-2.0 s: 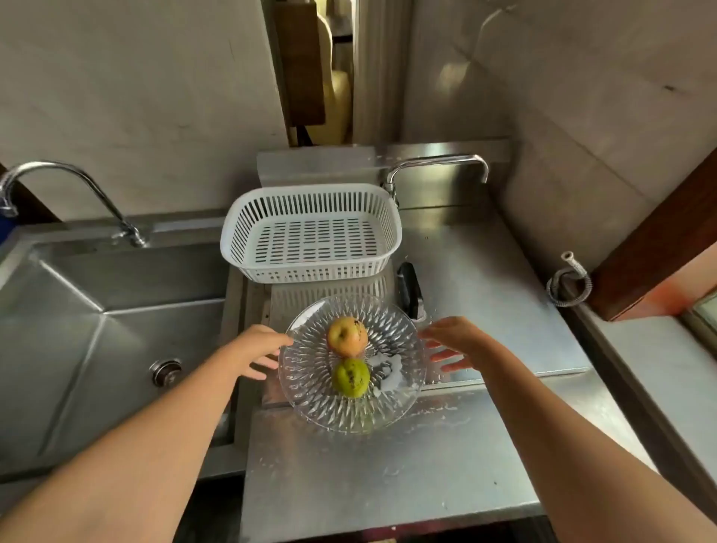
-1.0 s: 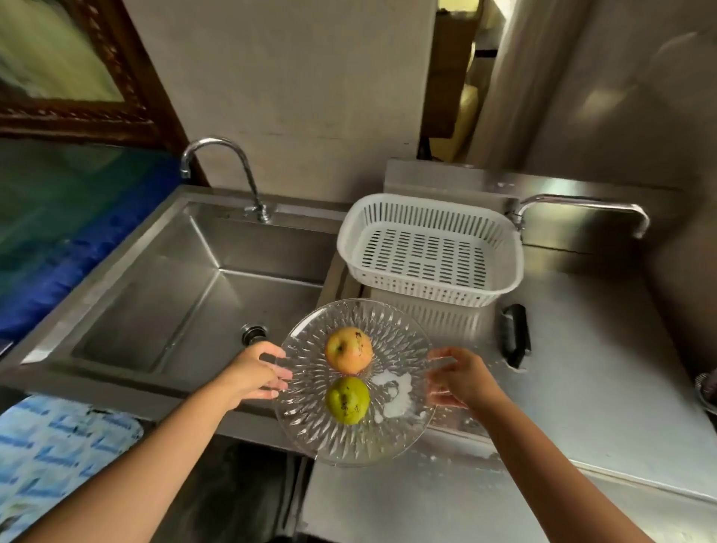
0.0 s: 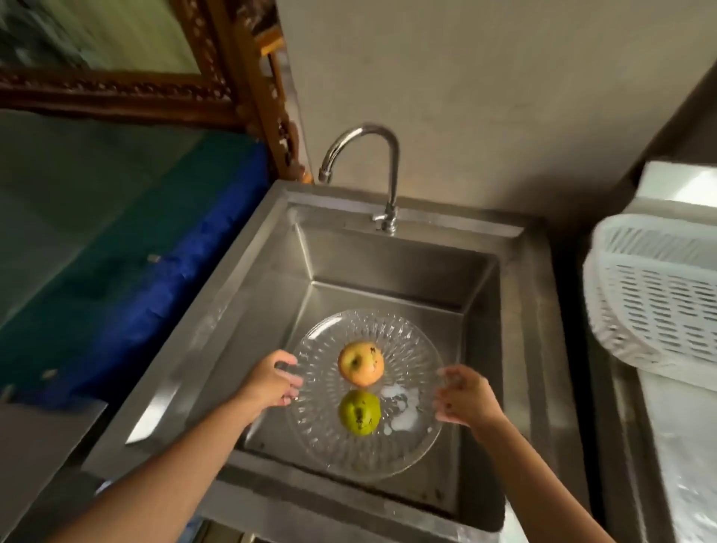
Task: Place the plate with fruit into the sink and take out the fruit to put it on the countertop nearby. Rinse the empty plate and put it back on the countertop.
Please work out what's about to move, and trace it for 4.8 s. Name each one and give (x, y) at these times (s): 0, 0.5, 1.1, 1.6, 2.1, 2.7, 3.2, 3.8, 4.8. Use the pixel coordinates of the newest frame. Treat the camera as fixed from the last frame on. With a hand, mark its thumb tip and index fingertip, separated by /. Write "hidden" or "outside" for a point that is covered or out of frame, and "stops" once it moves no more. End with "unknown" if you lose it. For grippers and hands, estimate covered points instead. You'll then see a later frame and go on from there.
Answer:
clear glass plate: (364, 394) (362, 378) (370, 396) stops
green apple: (360, 412) (356, 383) (363, 397) (362, 391) (362, 392) (329, 309) (164, 248) (130, 264) (118, 270)
red-yellow apple: (361, 364) (358, 351) (365, 368) (365, 363) (364, 362) (299, 289) (99, 260) (71, 278) (87, 259)
left hand: (286, 388)/(298, 369) (312, 364)/(317, 350) (319, 376)/(325, 366) (363, 361)/(358, 341) (369, 370)/(367, 356) (302, 294)/(299, 283) (113, 269)/(96, 250) (85, 281)/(63, 270) (285, 321)/(287, 311)
right hand: (448, 399)/(438, 382) (409, 370)/(408, 359) (410, 389)/(407, 378) (375, 407)/(374, 379) (361, 405)/(366, 380) (321, 320)/(328, 297) (156, 263)/(158, 238) (111, 275)/(124, 249) (363, 337)/(379, 324)

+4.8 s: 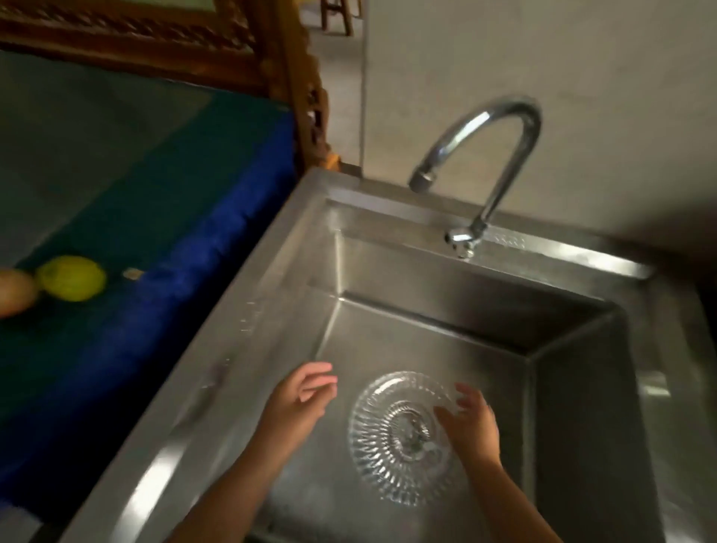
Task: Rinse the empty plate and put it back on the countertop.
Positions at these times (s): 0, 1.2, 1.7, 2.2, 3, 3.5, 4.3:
clear glass plate: (409, 437) (377, 353) (379, 347) (369, 316) (387, 329) (362, 332) (379, 329)
left hand: (331, 392)/(334, 373) (345, 377)/(339, 348) (344, 367)/(334, 341) (332, 314)/(328, 283) (347, 351)/(345, 335) (319, 343)/(321, 329) (318, 343)/(324, 322)
right hand: (433, 411)/(453, 389) (482, 279)/(468, 275) (468, 231)/(452, 237) (435, 327)/(430, 315) (481, 271)/(471, 252) (470, 242)/(455, 225) (446, 344)/(447, 321)

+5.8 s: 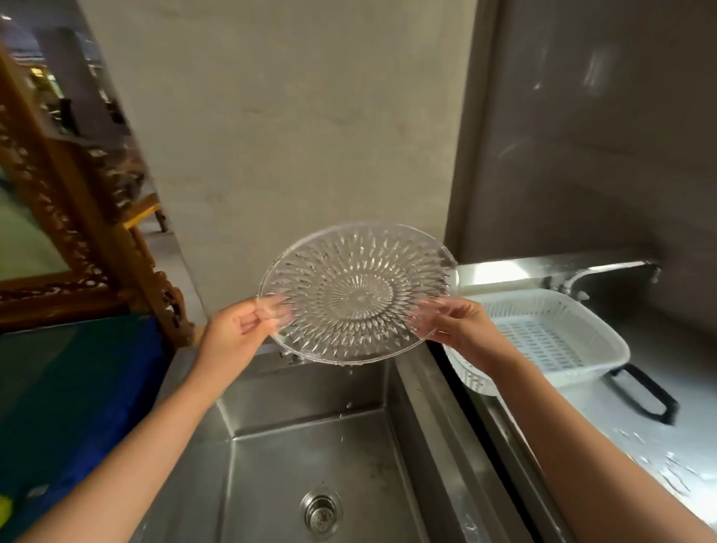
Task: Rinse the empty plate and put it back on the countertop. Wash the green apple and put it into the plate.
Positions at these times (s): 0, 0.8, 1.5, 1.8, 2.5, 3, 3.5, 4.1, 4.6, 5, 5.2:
clear glass plate: (358, 293) (592, 477) (595, 505) (593, 499) (605, 505) stops
green apple: (5, 511) (5, 511) (5, 511) (5, 511) (5, 511) (5, 511) (5, 511) outside (146, 424) (254, 399) (258, 398)
left hand: (275, 325)/(286, 299) (516, 446)/(520, 419) (520, 462)/(522, 438) (521, 457)/(521, 433) (445, 405)/(442, 391) (183, 453)/(181, 439) outside outside (140, 433)/(127, 422) (247, 402)/(250, 390) (252, 401)/(255, 389)
right hand: (420, 319)/(412, 308) (705, 516)/(696, 483) outside/(699, 520) outside/(695, 515) (555, 430)/(550, 413) (277, 405)/(268, 397) (44, 490)/(53, 463) (7, 504)/(2, 488) (146, 425)/(145, 412) (290, 374)/(288, 373) (301, 367)/(306, 375)

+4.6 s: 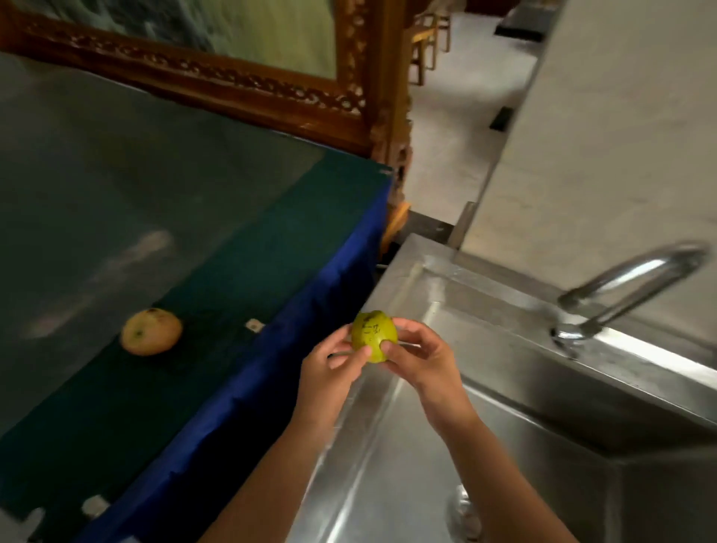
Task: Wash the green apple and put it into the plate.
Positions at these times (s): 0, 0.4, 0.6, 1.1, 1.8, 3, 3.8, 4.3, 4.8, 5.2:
green apple: (373, 336) (520, 390) (525, 391) (518, 360) (525, 349) (527, 353) (650, 423) outside hidden hidden
chrome faucet handle: (565, 336) (565, 336) (565, 336) (582, 332) (603, 340) (563, 332) (554, 331) stops
left hand: (367, 349)/(359, 325) (510, 396)/(516, 376) (517, 399)/(520, 377) (520, 375)/(505, 340) (517, 353)/(508, 326) (520, 344)/(520, 340) (638, 410)/(642, 396) outside unknown
right hand: (380, 347)/(383, 326) (587, 392)/(570, 377) (596, 382)/(578, 385) (602, 324)/(582, 325) (542, 347)/(533, 338) (565, 330)/(567, 337) (636, 451)/(670, 401) outside unknown

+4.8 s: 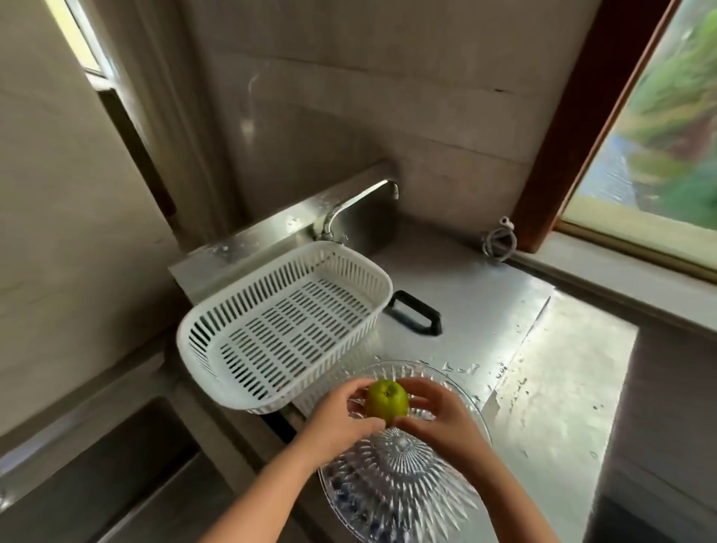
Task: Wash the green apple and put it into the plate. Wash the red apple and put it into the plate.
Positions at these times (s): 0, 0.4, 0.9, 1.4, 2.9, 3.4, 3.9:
green apple: (387, 401) (391, 412) (389, 419) stops
left hand: (385, 423)/(380, 377) (389, 434)/(384, 393) (377, 432)/(370, 390) (113, 521)/(115, 477) unknown
right hand: (392, 426)/(393, 384) (395, 436)/(397, 397) (400, 431)/(401, 390) (171, 482)/(154, 444) unknown

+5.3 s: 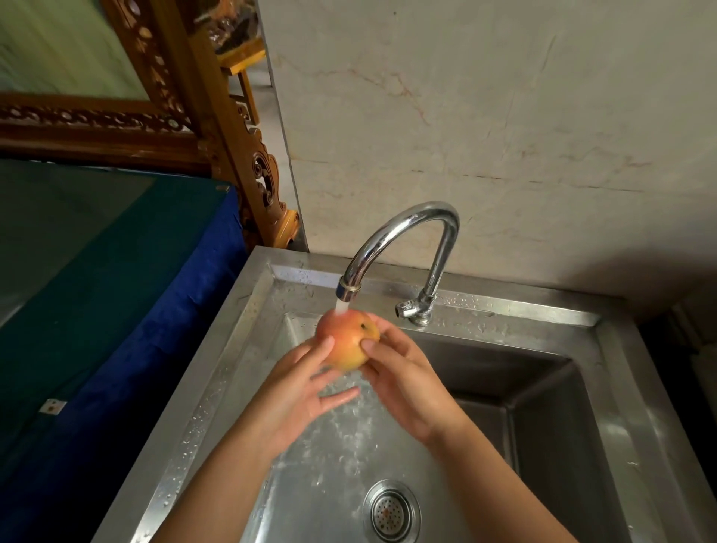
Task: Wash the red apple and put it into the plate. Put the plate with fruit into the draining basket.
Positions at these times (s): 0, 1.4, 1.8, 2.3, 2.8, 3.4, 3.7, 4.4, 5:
red-yellow apple: (346, 338) (358, 390) (433, 458) hidden hidden hidden hidden outside outside
left hand: (337, 347)/(340, 321) (380, 432)/(365, 353) outside/(424, 373) unknown
right hand: (355, 350)/(346, 321) (380, 375)/(377, 340) (467, 480)/(448, 417) unknown

